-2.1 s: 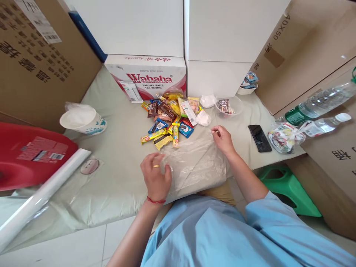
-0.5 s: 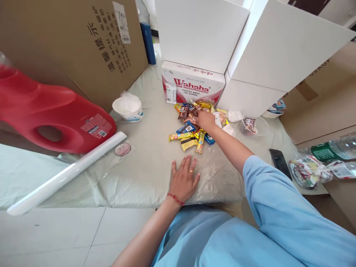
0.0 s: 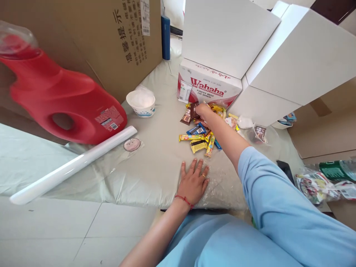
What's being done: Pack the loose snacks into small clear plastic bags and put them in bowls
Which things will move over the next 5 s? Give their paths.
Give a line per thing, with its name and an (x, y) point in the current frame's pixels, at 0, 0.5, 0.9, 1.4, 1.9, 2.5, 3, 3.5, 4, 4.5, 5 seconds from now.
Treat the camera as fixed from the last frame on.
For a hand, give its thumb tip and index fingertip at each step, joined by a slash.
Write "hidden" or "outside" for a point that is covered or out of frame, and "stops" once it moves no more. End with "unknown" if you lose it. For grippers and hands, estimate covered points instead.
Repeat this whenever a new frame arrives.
clear plastic bag: (221, 182) (217, 184) (218, 185) (215, 189) (222, 180) (225, 180) (227, 188) (223, 187) (217, 186) (222, 182) (220, 172)
dark brown snack packets: (188, 114) (181, 116) (180, 116) (178, 115) (219, 126) (257, 158) (219, 177) (218, 175) (219, 177) (223, 176) (223, 176)
left hand: (209, 179)/(209, 168) (208, 179)/(208, 168) (208, 179)/(208, 168) (206, 178)/(208, 168) (206, 178)/(208, 168) (206, 178)/(207, 168) (207, 180)/(206, 167) (206, 179)/(204, 166) (191, 182)/(196, 171) (193, 192)/(196, 192) (193, 153)/(195, 146)

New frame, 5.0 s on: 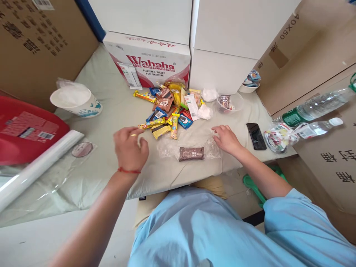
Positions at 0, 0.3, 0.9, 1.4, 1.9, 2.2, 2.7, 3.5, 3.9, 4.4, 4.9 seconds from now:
clear plastic bag: (191, 151) (191, 151) (183, 155) (187, 155) (195, 153) (184, 152) (182, 151) (229, 102) (227, 101) (231, 101) (231, 101)
dark brown snack packets: (192, 154) (194, 154) (188, 155) (189, 154) (190, 153) (185, 152) (183, 152) (230, 102) (227, 101) (231, 101) (231, 101)
clear plastic bag: (205, 112) (205, 112) (205, 112) (205, 112) (205, 112) (205, 112) (205, 112) (205, 112) (205, 112) (208, 111) (193, 152)
wad of folded plastic bags: (205, 112) (205, 112) (205, 112) (205, 112) (205, 112) (205, 112) (205, 112) (205, 112) (205, 112) (207, 111) (192, 153)
left hand: (146, 140)/(149, 133) (186, 162)/(193, 154) (157, 159)/(165, 156) (183, 158)/(185, 154) (191, 169)/(196, 154) (192, 167)/(196, 156) (156, 171)/(163, 170) (159, 171)/(165, 169) (159, 171)/(165, 170) (158, 171)/(165, 170) (193, 156)/(192, 154)
right hand: (212, 137)/(209, 131) (190, 138)/(188, 129) (195, 162)/(182, 161) (192, 164)/(185, 164) (209, 154)/(208, 151) (191, 150)/(190, 152) (178, 163)/(180, 154) (233, 94)/(231, 96) (235, 91)/(231, 87) (212, 117)/(210, 118) (195, 157)/(196, 160)

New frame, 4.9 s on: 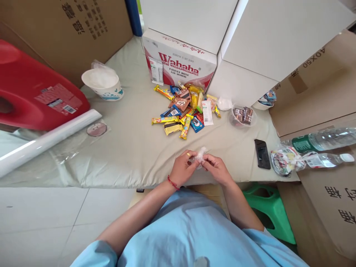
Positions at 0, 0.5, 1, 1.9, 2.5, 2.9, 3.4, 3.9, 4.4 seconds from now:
clear plastic bag: (200, 156) (228, 139) (209, 157) (215, 154) (180, 151) (174, 156) (180, 153) (178, 151) (165, 144)
wad of folded plastic bags: (200, 156) (228, 139) (213, 157) (199, 129) (202, 131) (217, 122) stops
left hand: (200, 160)/(198, 157) (186, 156)/(184, 160) (204, 157)/(200, 151) (208, 155)/(205, 159) (173, 158)/(166, 156) (172, 155)/(167, 153) (174, 145)/(169, 155) (179, 163)/(176, 156) (172, 151)/(163, 153)
right hand: (202, 161)/(202, 164) (229, 139)/(230, 140) unknown

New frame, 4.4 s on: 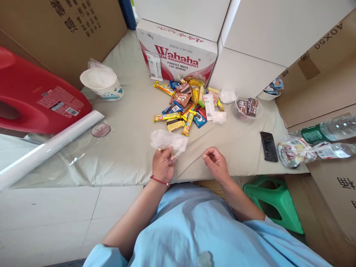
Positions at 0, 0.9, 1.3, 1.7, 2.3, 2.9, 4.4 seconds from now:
clear plastic bag: (169, 142) (192, 153) (196, 146) (200, 147) (205, 145) (207, 149) (211, 143)
right hand: (204, 155)/(206, 157) (209, 153)/(210, 155) (220, 151)/(218, 145) (210, 141)/(209, 145) (216, 136)/(213, 141) (223, 141)/(217, 143) (231, 127)/(229, 131)

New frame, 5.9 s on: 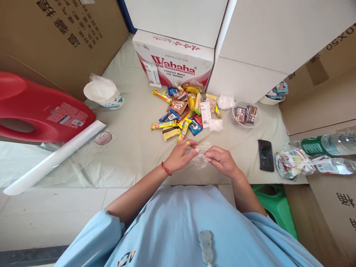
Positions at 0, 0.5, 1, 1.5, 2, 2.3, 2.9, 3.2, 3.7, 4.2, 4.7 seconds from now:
clear plastic bag: (200, 155) (197, 157) (197, 163) (192, 163) (191, 166) (194, 165) (200, 162) stops
yellow snack bars: (184, 131) (184, 131) (184, 131) (184, 131) (184, 131) (184, 131) (184, 131) (184, 131) (184, 131) (184, 129) (170, 120)
left hand: (198, 150)/(198, 148) (176, 130)/(177, 136) (186, 146)/(183, 148) (174, 152)/(174, 150) (160, 152)/(159, 153) (173, 162)/(177, 160) (179, 176)/(186, 167) (177, 169)/(180, 164) (182, 168)/(186, 156) (180, 170)/(184, 159) (178, 173)/(182, 162)
right hand: (207, 158)/(202, 159) (216, 157)/(213, 158) (218, 161)/(217, 157) (206, 150)/(207, 154) (218, 152)/(218, 156) (206, 160)/(208, 141) (215, 134)/(215, 137) (211, 144)/(212, 136) (202, 139)/(200, 134) (194, 123)/(192, 124) (173, 119)/(172, 118)

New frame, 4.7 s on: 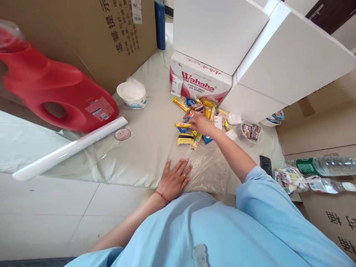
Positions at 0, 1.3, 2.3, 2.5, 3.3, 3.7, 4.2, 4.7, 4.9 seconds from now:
clear plastic bag: (209, 171) (207, 170) (205, 174) (202, 175) (202, 166) (200, 159) stops
yellow snack bars: (186, 126) (202, 116) (194, 161) (199, 161) stops
left hand: (189, 177)/(193, 167) (186, 171)/(187, 160) (187, 172)/(188, 159) (181, 173)/(185, 159) (182, 165)/(180, 166) (168, 153)/(169, 150) (187, 156)/(185, 160) (188, 151)/(179, 137) (187, 151)/(180, 142)
right hand: (190, 126)/(189, 125) (204, 124)/(203, 123) (199, 171)/(197, 157) (205, 177)/(204, 163) (222, 164)/(217, 165) (222, 152)/(221, 152) (201, 147)/(199, 140) (198, 149)/(198, 145) (201, 150)/(199, 148)

